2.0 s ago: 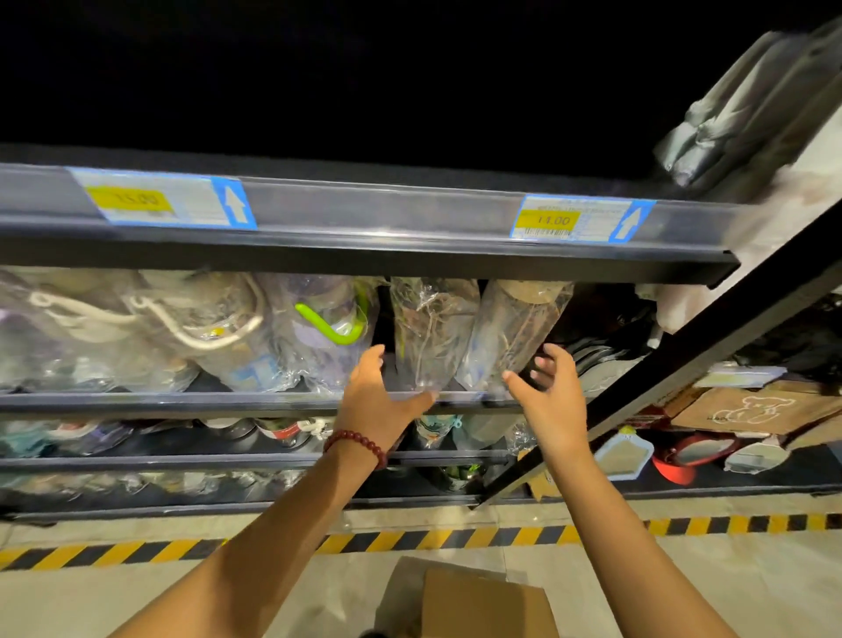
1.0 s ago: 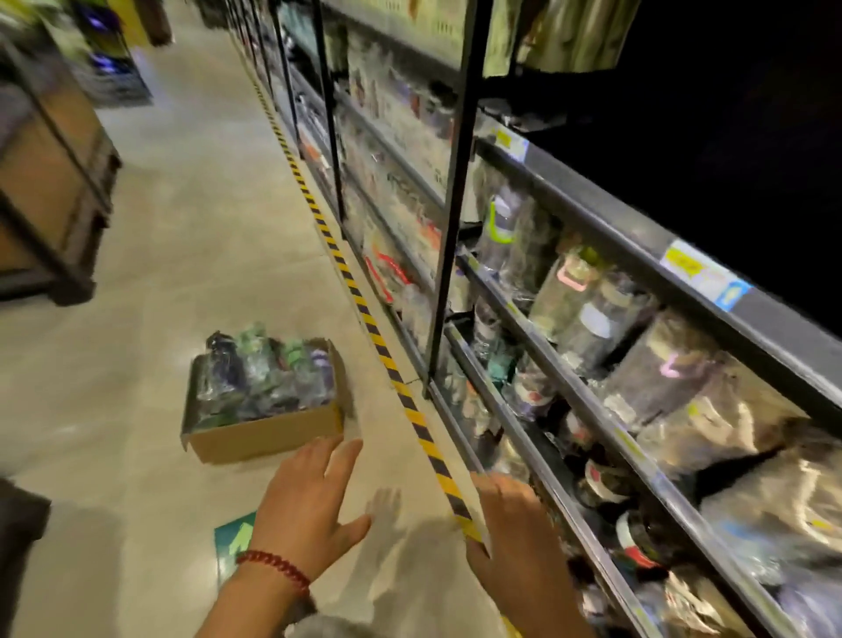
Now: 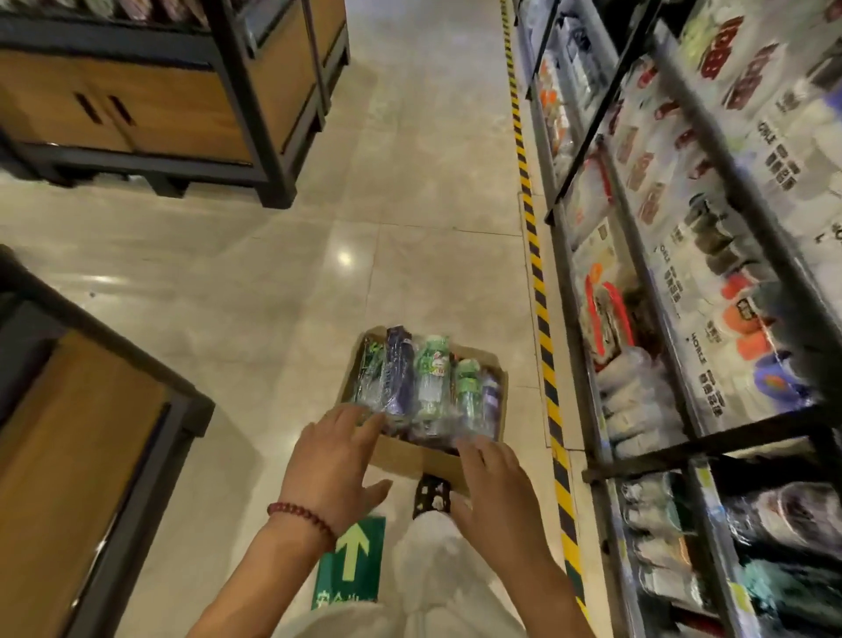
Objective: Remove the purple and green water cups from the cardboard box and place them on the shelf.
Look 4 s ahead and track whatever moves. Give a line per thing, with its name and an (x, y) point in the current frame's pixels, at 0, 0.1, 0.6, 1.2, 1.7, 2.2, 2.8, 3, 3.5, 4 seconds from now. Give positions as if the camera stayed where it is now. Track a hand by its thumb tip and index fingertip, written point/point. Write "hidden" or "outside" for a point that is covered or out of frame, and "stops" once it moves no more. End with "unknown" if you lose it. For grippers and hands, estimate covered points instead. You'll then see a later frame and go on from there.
purple water bottle in plastic wrap: (397, 375) (397, 375) (397, 375) (398, 373) (398, 364) (427, 238) outside outside outside hidden
green water bottle with rabbit picture: (432, 381) (432, 381) (432, 381) (433, 374) (436, 360) (488, 254) (744, 28) outside outside hidden
left hand: (399, 477)/(391, 406) (402, 431)/(387, 371) (409, 356)/(392, 333) (413, 378)/(389, 372) (411, 369)/(389, 357) (445, 248)/(420, 232) outside outside outside unknown
right hand: (449, 483)/(450, 431) (451, 432)/(451, 393) (452, 360)/(452, 350) (417, 374)/(441, 367) (424, 360)/(438, 349) (473, 261)/(491, 243) (694, 64)/outside outside unknown

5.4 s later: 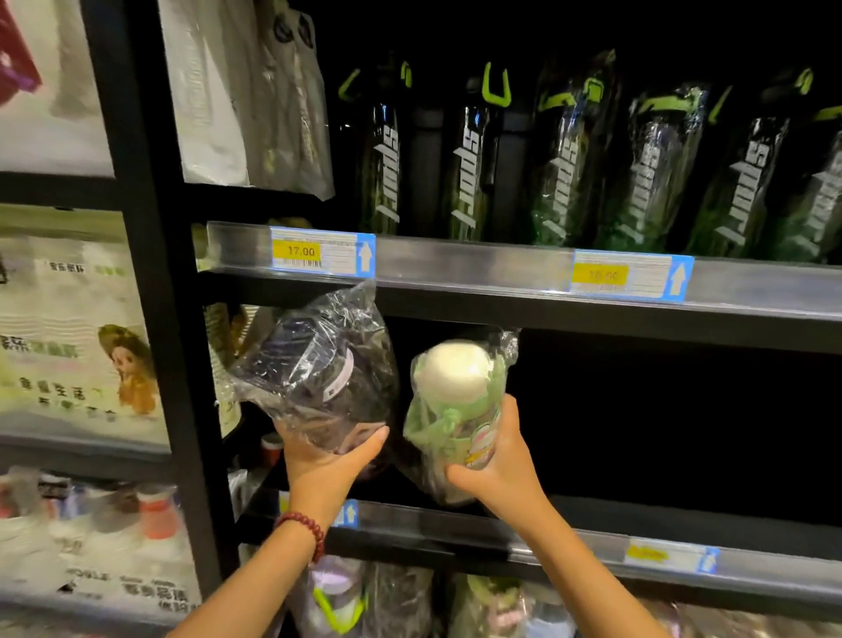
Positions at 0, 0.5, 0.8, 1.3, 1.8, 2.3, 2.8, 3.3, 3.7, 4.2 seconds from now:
purple water bottle in plastic wrap: (326, 384) (336, 399) (353, 393) (348, 397) (358, 384) (356, 374) (364, 374) (362, 366) stops
green water bottle with rabbit picture: (455, 414) (445, 419) (438, 412) (440, 412) (430, 401) (430, 382) (430, 382) (427, 377) stops
left hand: (372, 427)/(370, 434) (375, 429)/(320, 393) (390, 426)/(329, 381) (366, 462)/(326, 419) (380, 425)/(327, 389) (380, 418)/(326, 373) (381, 413)/(328, 386) (387, 405)/(329, 383) (374, 422)/(332, 375) outside
right hand: (440, 464)/(467, 395) (427, 448)/(449, 422) (423, 443)/(442, 420) (415, 452)/(454, 439) (412, 439)/(444, 402) (405, 409)/(443, 398) (408, 412)/(444, 397) (408, 411)/(443, 391) (418, 423)/(444, 405) outside

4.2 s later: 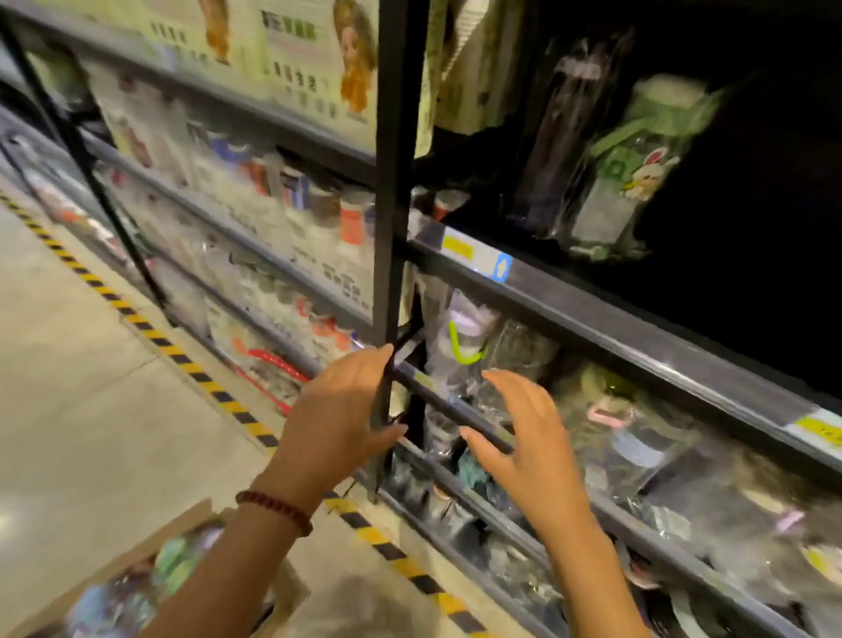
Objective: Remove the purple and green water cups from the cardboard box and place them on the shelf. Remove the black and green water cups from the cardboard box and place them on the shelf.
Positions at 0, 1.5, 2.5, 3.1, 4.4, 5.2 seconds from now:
green water bottle with flower band: (178, 563) (178, 563) (193, 589) (193, 581) (49, 352) outside
left hand: (401, 447)/(392, 361) outside outside outside outside outside/(55, 437)
right hand: (457, 427)/(474, 373) outside (176, 626)/(200, 558) (181, 602)/(198, 573) outside/(39, 335) outside

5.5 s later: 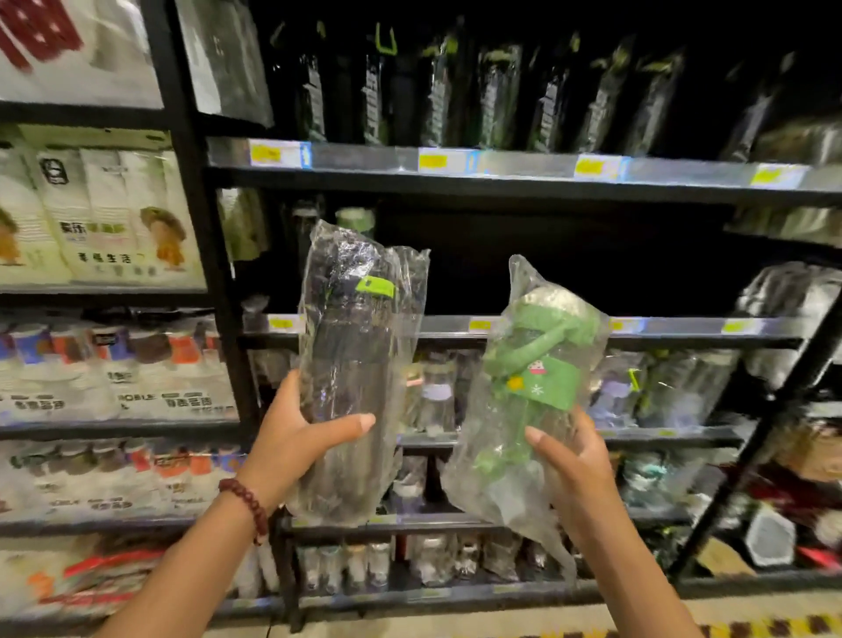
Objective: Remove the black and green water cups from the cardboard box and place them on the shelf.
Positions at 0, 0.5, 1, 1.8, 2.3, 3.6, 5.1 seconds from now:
smoky black water bottle with lime latch: (350, 375) (475, 308) (453, 281) (419, 258) (412, 260) (410, 254) (423, 274)
green water bottle with flower band: (529, 401) (567, 310) (521, 282) (479, 257) (469, 261) (464, 255) (486, 258)
left hand: (374, 420)/(334, 356) (504, 320)/(458, 302) (469, 281)/(446, 278) (436, 269)/(409, 252) (429, 285)/(400, 259) (412, 287)/(390, 270) (506, 537)/(459, 492)
right hand: (524, 434)/(538, 384) (558, 330)/(562, 307) (523, 296)/(516, 288) (475, 264)/(486, 265) (460, 286)/(483, 258) (458, 278)/(471, 267) (524, 519)/(504, 486)

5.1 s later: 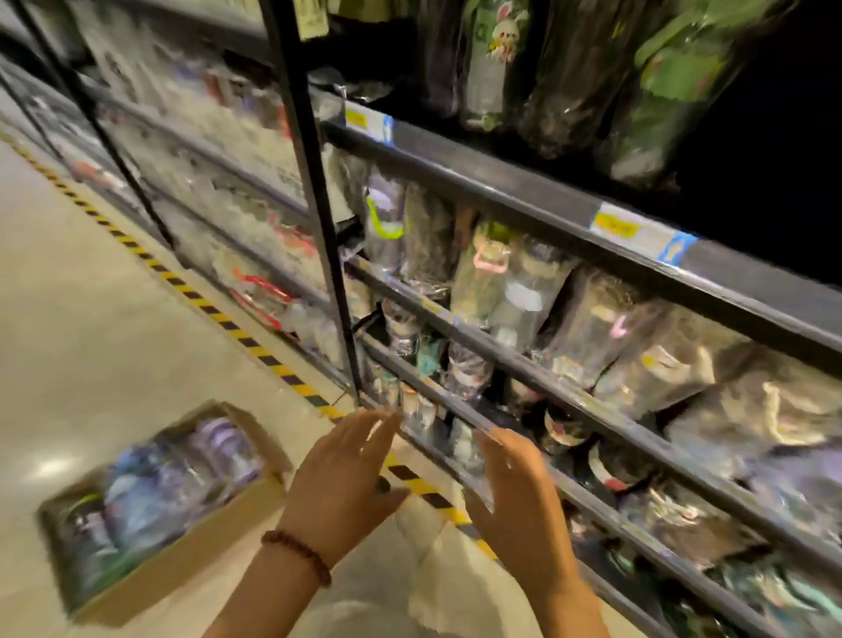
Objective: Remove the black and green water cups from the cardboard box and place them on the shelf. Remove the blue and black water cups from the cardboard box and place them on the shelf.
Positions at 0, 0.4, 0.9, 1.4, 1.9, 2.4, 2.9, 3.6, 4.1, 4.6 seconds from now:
blue water bottle with black handle: (137, 497) (137, 497) (137, 497) (137, 497) (137, 497) (132, 500) (107, 488) outside outside outside
gray water bottle with black and orange lid: (188, 474) (188, 474) (188, 474) (188, 474) (188, 474) (187, 466) (174, 458) (26, 281) (47, 224) (99, 327)
left hand: (407, 511)/(397, 424) (255, 576)/(229, 494) outside outside (28, 483)/(5, 469) (151, 494)/(122, 512) (124, 483)/(99, 494) outside outside outside
right hand: (460, 511)/(470, 458) (331, 533)/(329, 472) (6, 513)/outside (7, 424)/outside (88, 444)/(86, 430) (160, 487)/(193, 444) (144, 470)/(176, 435) outside/(7, 257) outside/(71, 182) (1, 320)/(127, 293)

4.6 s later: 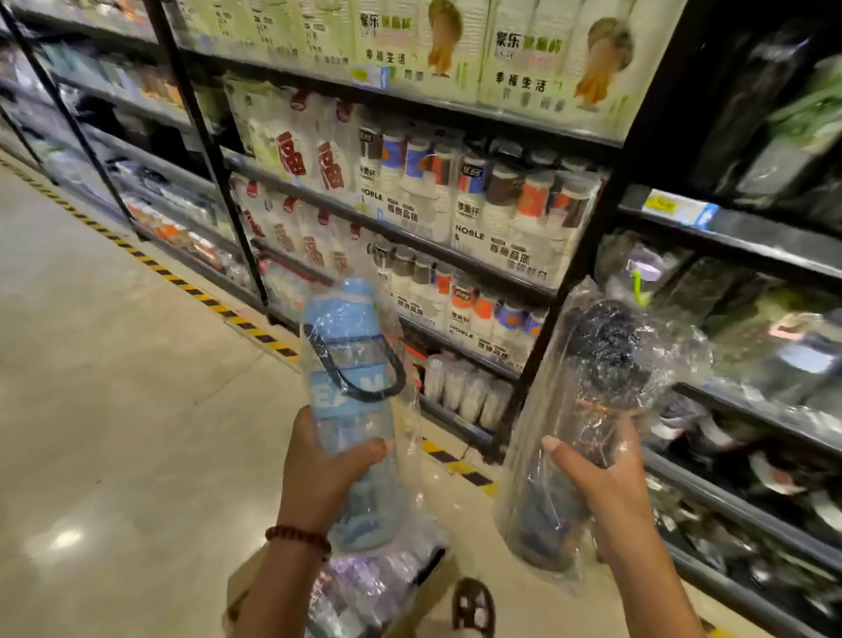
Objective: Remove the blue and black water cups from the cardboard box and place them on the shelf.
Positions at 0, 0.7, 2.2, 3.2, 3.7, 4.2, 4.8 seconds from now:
blue water bottle with black handle: (351, 414) (657, 435) outside outside outside outside outside
gray water bottle with black and orange lid: (579, 431) outside outside outside outside outside outside
left hand: (389, 447)/(355, 404) (719, 507)/(659, 423) outside outside outside outside outside
right hand: (535, 436)/(592, 395) outside outside outside outside outside outside

